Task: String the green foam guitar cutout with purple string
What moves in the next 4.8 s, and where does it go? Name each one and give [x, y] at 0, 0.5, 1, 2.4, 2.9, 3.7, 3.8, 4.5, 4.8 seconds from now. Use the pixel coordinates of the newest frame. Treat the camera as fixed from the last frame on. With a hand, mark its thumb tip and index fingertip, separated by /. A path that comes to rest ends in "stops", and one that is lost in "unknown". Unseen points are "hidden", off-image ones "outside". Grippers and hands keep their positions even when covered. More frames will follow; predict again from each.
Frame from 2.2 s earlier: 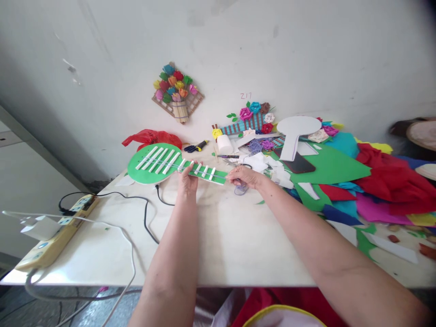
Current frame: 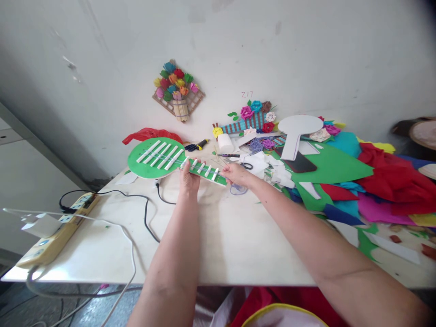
green foam guitar cutout: [168, 160] [168, 161] [168, 160] [166, 165] [165, 165] [166, 164] [166, 161] [165, 154] [158, 154]
left hand: [190, 160]/[190, 159] [172, 163]/[189, 159] [168, 167]/[188, 160] [165, 170]/[182, 160] [165, 171]/[182, 161] [168, 164]/[183, 160] [184, 157]/[190, 158] [207, 162]/[206, 161] [204, 163]/[203, 160]
right hand: [219, 175]/[224, 176] [221, 179]/[223, 180] [224, 182]/[224, 183] [222, 178]/[224, 182] [223, 178]/[225, 182] [221, 175]/[226, 176] [221, 172]/[226, 175] [222, 171]/[227, 175] [219, 176]/[225, 181]

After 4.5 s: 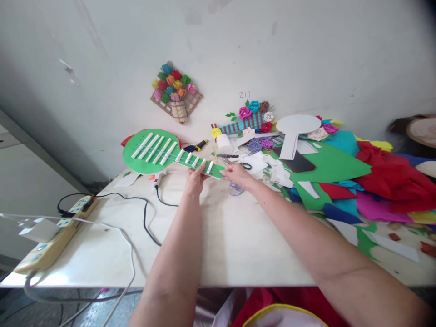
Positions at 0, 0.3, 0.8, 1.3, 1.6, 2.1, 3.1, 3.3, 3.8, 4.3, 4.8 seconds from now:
green foam guitar cutout: [163, 155] [157, 156] [152, 159] [153, 159] [153, 158] [153, 158] [145, 171] [147, 170] [144, 172] [141, 177] [136, 181]
purple string: [235, 188] [234, 187] [235, 186] [235, 186] [235, 186] [234, 186] [233, 179] [233, 183] [232, 181] [233, 178] [230, 178]
left hand: [205, 163]/[204, 162] [203, 164]/[202, 161] [201, 164]/[200, 161] [202, 165]/[200, 162] [202, 165]/[201, 162] [203, 165]/[201, 161] [198, 163]/[197, 161] [199, 164]/[199, 162] [197, 164]/[197, 164] [194, 164]/[191, 165] [190, 163]/[187, 165]
right hand: [220, 172]/[226, 176] [218, 177]/[224, 182] [223, 159]/[226, 172] [222, 167]/[223, 171] [223, 167]/[227, 172] [228, 173]/[227, 175] [256, 142]/[256, 143] [258, 136]/[258, 136] [258, 137]/[252, 139] [291, 144]/[287, 144] [303, 146]/[300, 144]

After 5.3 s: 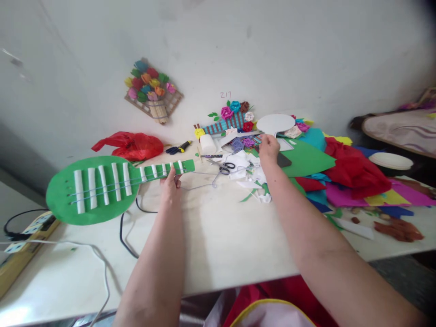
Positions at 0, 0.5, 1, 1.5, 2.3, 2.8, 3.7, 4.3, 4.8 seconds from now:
green foam guitar cutout: [112, 184] [118, 178] [123, 176] [125, 174] [124, 173] [123, 171] [121, 164] [126, 175] [133, 166]
purple string: [211, 180] [208, 180] [205, 180] [204, 180] [204, 180] [205, 180] [198, 183] [208, 185] [208, 184]
left hand: [176, 167]/[172, 168] [180, 167]/[179, 165] [182, 167]/[181, 163] [184, 167]/[185, 164] [186, 167]/[187, 164] [188, 166]/[187, 163] [195, 166]/[194, 165] [186, 165]/[183, 165] [192, 166]/[189, 165]

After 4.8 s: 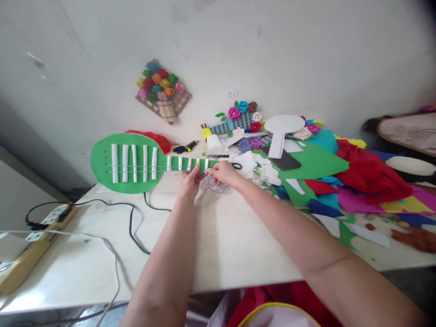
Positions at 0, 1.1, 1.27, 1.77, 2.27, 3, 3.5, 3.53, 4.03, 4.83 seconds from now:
green foam guitar cutout: [144, 163] [165, 157] [163, 156] [170, 158] [170, 161] [166, 163] [172, 158] [171, 159] [160, 159] [158, 161]
right hand: [208, 169]/[212, 177] [224, 157]/[224, 159] [227, 156]/[227, 158] [222, 164]/[223, 163] [224, 164]/[229, 162] [215, 161]/[216, 161] [237, 156]/[234, 160] [238, 155]/[234, 159] [263, 145]/[258, 149] [219, 166]/[221, 165]

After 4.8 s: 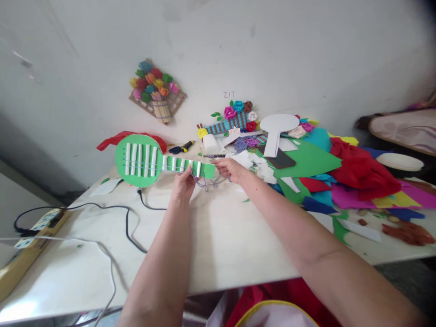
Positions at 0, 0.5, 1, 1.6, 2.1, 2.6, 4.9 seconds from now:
green foam guitar cutout: [152, 163] [148, 167] [148, 169] [146, 168] [145, 168] [148, 168] [164, 161]
right hand: [214, 166]/[217, 166] [222, 161]/[224, 163] [231, 155]/[230, 154] [205, 175]/[203, 173] [205, 174]/[205, 174] [216, 159]/[216, 161] [219, 168]/[222, 174]

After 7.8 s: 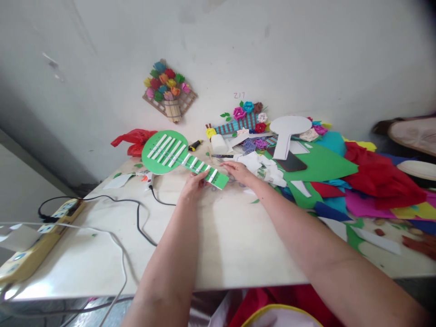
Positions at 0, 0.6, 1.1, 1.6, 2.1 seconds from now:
right hand: [223, 167]/[220, 168] [218, 168]/[221, 176] [219, 169]/[226, 177] [220, 170]/[219, 173] [220, 168]/[222, 175]

